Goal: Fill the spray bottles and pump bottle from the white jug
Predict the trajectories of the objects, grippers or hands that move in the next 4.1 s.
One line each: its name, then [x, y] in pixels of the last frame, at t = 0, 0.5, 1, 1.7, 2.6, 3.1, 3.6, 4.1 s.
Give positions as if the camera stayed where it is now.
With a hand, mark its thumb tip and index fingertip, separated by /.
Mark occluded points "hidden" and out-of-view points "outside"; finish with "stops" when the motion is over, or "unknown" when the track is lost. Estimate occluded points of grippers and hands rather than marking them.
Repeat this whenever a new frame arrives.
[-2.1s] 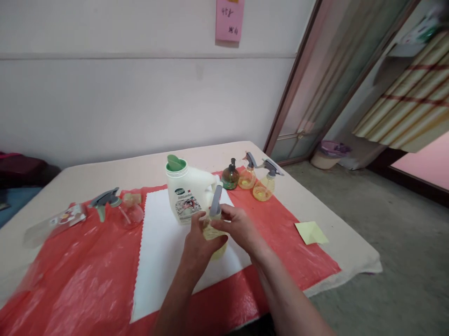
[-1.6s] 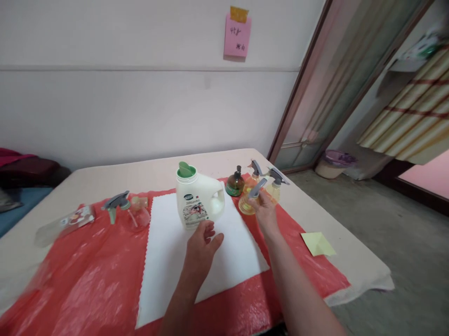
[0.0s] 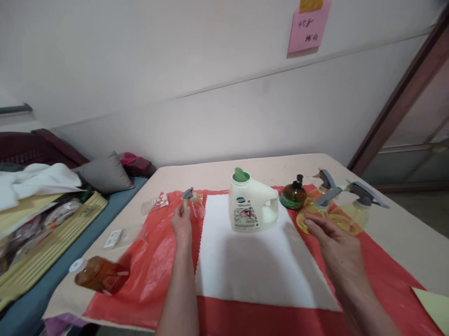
pink translucent spray bottle: [203, 217] [212, 229] [245, 244] [252, 260] [260, 245] [241, 247] [234, 251] [231, 244]
grey and green spray head with tube: [189, 196] [193, 199] [234, 204] [235, 210] [199, 231] [202, 218] [201, 222] [201, 226]
right hand: [306, 219]/[304, 217] [265, 234]/[259, 230] [239, 257]/[247, 222] [251, 274]/[241, 229] [271, 260]/[256, 228] [240, 260]/[243, 230] [234, 257]/[240, 229] [259, 203]/[256, 196]

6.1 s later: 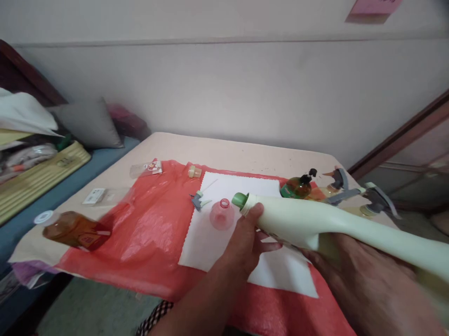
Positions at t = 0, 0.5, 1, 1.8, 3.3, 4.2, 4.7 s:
white jug with green spout: [319, 227] [309, 224] [308, 224] [307, 222] [309, 220] [310, 216] [312, 220]
left hand: [260, 203]/[268, 209] [250, 204]/[263, 206] [247, 202]/[262, 204] stops

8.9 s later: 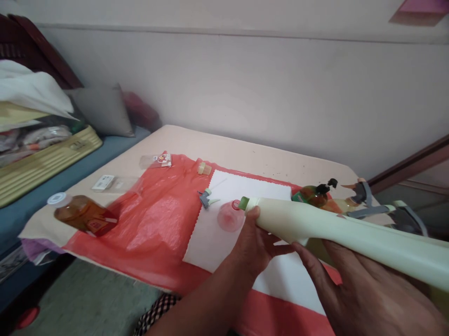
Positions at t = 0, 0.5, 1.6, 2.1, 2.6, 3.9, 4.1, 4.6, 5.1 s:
left hand: [257, 206]/[282, 208] [257, 206]/[283, 208] [257, 207]/[284, 209] [259, 207]/[286, 210] [260, 208]/[287, 210] stops
right hand: [304, 248]/[312, 217] [302, 247]/[314, 218] [304, 247]/[312, 232] [305, 251]/[316, 227] [306, 248]/[323, 218] [309, 253]/[330, 219] stops

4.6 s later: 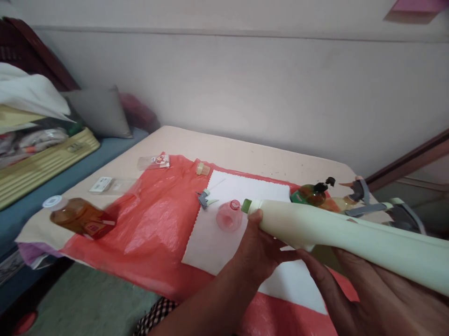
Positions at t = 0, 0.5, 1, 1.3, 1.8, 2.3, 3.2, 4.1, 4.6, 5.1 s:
white jug with green spout: [335, 233] [335, 233] [335, 231] [334, 230] [331, 226] [330, 224] [330, 222] [328, 218] stops
left hand: [259, 208]/[288, 211] [259, 208]/[288, 211] [259, 208]/[289, 210] [259, 207]/[287, 209] [256, 206]/[285, 207] stops
right hand: [305, 252]/[327, 218] [307, 252]/[325, 217] [310, 252]/[316, 218] [309, 252]/[312, 230] [306, 248]/[312, 213] [306, 249]/[308, 217] [302, 246]/[304, 230] [299, 258]/[299, 232] stops

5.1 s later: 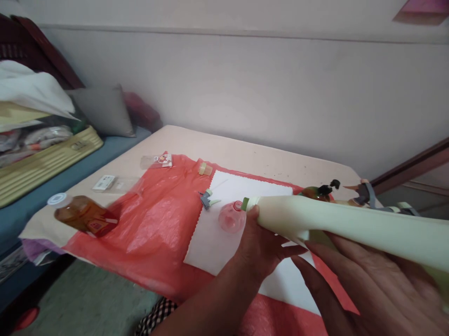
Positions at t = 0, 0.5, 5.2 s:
left hand: [257, 204]/[289, 205] [258, 204]/[290, 204] [266, 206]/[252, 184]
right hand: [305, 260]/[304, 236] [305, 259]/[303, 237] [362, 260]/[395, 223]

